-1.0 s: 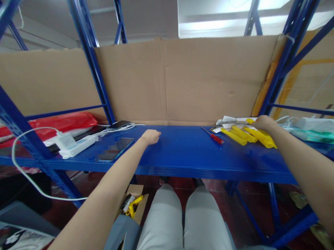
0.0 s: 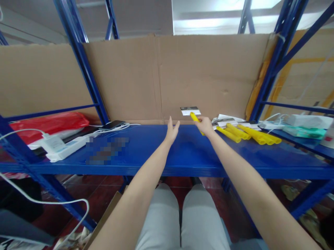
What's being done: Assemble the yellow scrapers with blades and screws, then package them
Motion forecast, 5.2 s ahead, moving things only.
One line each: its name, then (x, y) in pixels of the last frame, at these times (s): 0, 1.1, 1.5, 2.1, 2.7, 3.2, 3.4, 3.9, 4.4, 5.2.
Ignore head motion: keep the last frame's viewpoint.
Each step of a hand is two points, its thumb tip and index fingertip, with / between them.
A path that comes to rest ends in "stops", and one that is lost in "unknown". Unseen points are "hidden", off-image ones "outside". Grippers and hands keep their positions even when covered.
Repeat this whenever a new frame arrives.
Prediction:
yellow scraper: (197, 122) (188, 126) (188, 127) (183, 127) (183, 126) (180, 127) (182, 128) (181, 129) (166, 131) (170, 130)
black and white packaging card: (190, 111) (184, 122) (186, 123) (182, 122) (182, 121) (179, 120) (180, 121) (182, 124) (185, 127) (191, 129)
right hand: (195, 122)/(194, 122) (189, 130)/(192, 129) (188, 131)/(191, 129) (185, 132)/(187, 130) (183, 132)/(185, 127) (189, 122)/(190, 122) (191, 120)/(192, 120) (190, 122)/(191, 126) (194, 120)/(196, 125) (198, 126)/(198, 120)

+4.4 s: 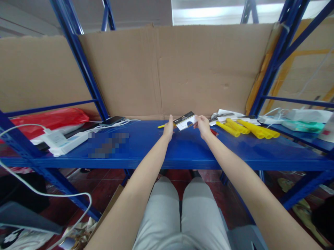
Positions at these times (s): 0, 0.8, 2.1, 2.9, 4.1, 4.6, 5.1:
yellow scraper: (166, 126) (170, 125) (172, 124) (175, 125) (182, 130) (183, 129) (182, 127)
left hand: (171, 113)/(178, 120) (172, 120)/(172, 119) (172, 120)/(174, 119) (175, 120)/(177, 120) (184, 132)/(186, 128) (184, 132)/(187, 127) (183, 131)/(186, 125)
right hand: (194, 114)/(196, 120) (198, 120)/(198, 115) (183, 127)/(187, 126) (182, 123)/(184, 122) (194, 119)/(191, 118) (195, 119)/(191, 118) unknown

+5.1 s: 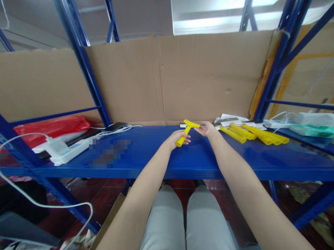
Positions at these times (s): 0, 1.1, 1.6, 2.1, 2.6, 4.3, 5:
yellow scraper: (185, 133) (183, 132) (184, 134) (182, 136) (183, 137) (169, 142) (168, 141)
red-handled screwdriver: hidden hidden hidden hidden hidden (208, 131) (199, 130)
left hand: (186, 138)/(189, 131) (186, 133)/(187, 130) (188, 136)/(188, 132) (186, 137)/(180, 125) (186, 139)/(184, 127) (175, 136)/(176, 133) (172, 128)/(172, 130)

